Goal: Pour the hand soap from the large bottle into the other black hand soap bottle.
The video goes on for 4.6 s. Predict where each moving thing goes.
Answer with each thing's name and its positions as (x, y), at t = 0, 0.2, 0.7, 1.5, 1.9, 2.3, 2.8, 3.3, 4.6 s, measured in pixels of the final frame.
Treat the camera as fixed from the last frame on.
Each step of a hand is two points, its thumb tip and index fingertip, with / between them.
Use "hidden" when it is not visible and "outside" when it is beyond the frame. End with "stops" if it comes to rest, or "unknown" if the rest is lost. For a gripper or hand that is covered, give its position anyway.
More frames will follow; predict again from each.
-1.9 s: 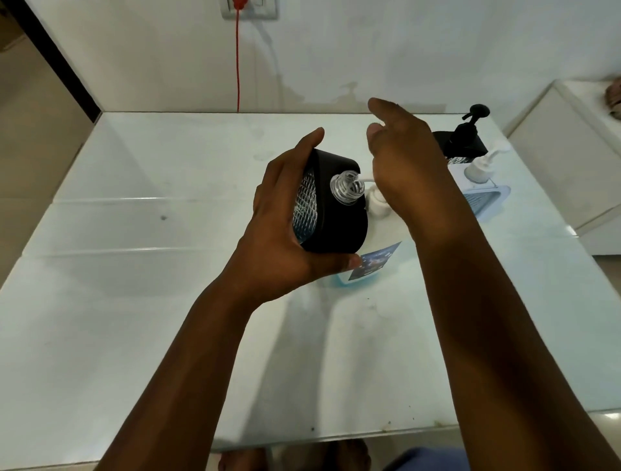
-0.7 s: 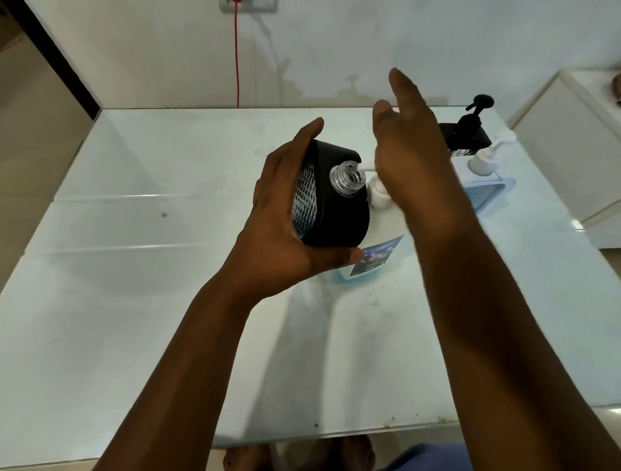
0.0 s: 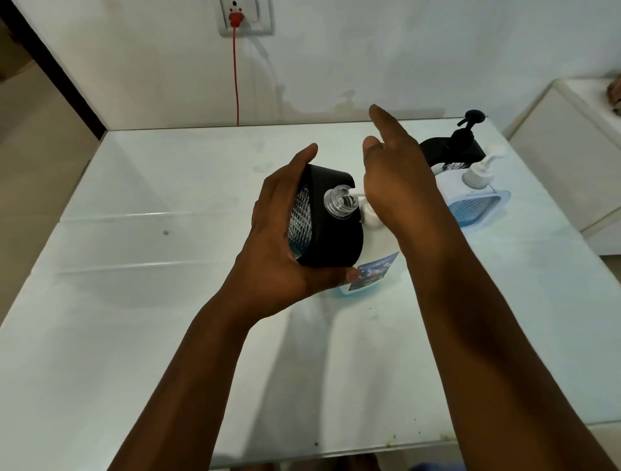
right hand: (372, 141)/(370, 101) (367, 130)/(373, 98) (366, 140)/(369, 103) (367, 112)/(373, 95) (369, 135)/(370, 105) (370, 124)/(379, 96) (368, 106)/(380, 86) (361, 115)/(380, 92) (365, 111)/(383, 92)

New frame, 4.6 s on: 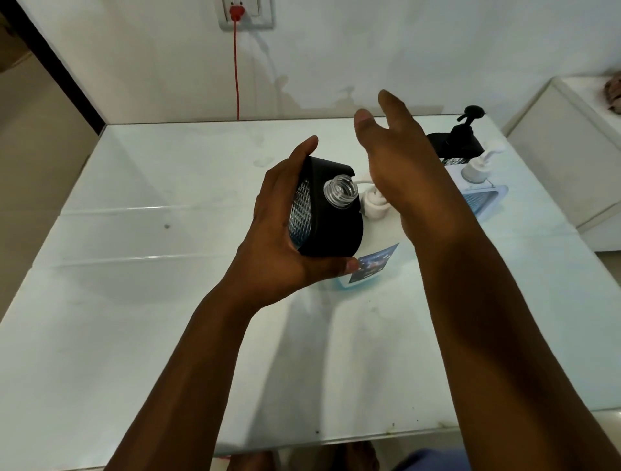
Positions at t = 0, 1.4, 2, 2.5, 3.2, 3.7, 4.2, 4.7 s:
right hand: (366, 104)/(383, 86) (348, 113)/(360, 98) (360, 110)/(367, 95) (354, 131)/(351, 105) (361, 122)/(359, 104) (370, 120)/(366, 103) (371, 115)/(371, 96) (373, 104)/(376, 95)

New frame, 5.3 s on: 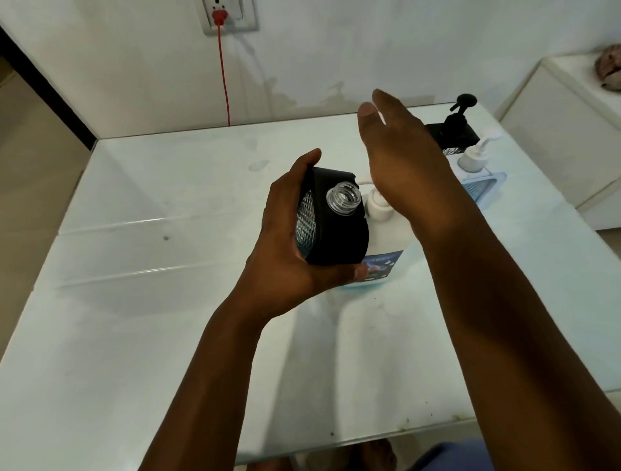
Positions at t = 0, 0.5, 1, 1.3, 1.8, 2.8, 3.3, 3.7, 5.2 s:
large translucent pump bottle with blue label: (380, 242) (380, 241) (382, 239) (379, 238) (374, 240) (375, 243) (371, 242) (371, 242) (365, 244)
right hand: (366, 98)/(372, 82) (357, 108)/(357, 108) (420, 93)/(382, 115) (386, 141)/(359, 194) (391, 157)/(366, 201) (384, 172)/(376, 195) (382, 166)/(371, 194) (380, 162)/(366, 191) (374, 175)/(370, 196)

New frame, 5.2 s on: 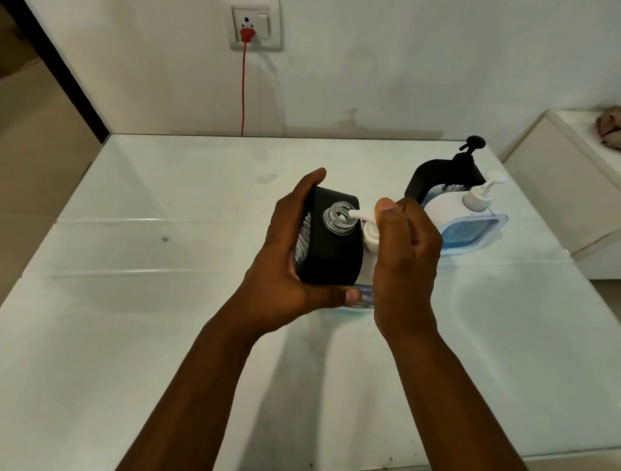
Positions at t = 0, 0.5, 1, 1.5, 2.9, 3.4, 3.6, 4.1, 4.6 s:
right hand: (384, 204)/(378, 224) (380, 203)/(381, 223) (385, 199)/(383, 221) (390, 196)/(378, 206) (383, 202)/(375, 222) (386, 203)/(380, 224) (388, 191)/(371, 208) (384, 197)/(371, 218) (377, 202)/(373, 223)

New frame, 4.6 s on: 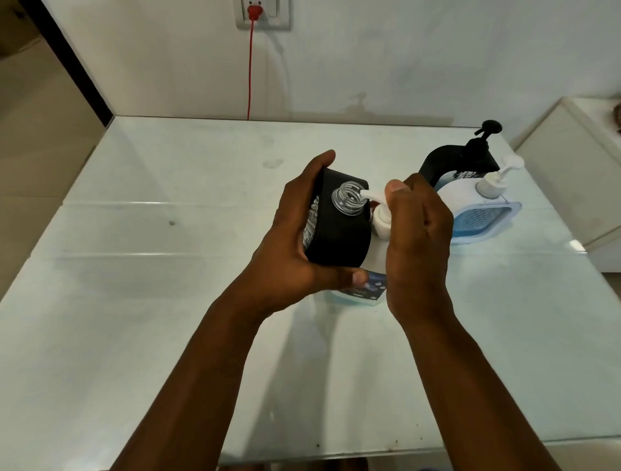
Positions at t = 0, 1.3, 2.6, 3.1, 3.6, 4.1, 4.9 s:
right hand: (391, 185)/(387, 207) (393, 174)/(387, 198) (393, 168)/(361, 173) (396, 165)/(374, 200) (388, 186)/(368, 205) (386, 190)/(380, 218) (392, 164)/(364, 201)

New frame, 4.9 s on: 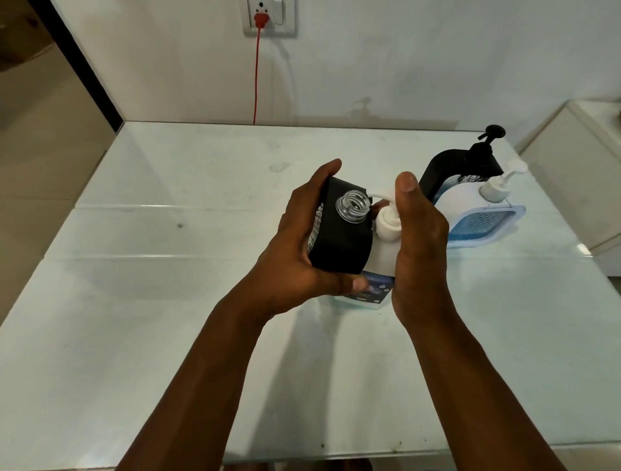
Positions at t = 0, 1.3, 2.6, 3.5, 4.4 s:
right hand: (397, 170)/(370, 205) (400, 173)/(368, 201) (392, 183)/(375, 198) (391, 188)/(388, 210) (391, 188)/(390, 211)

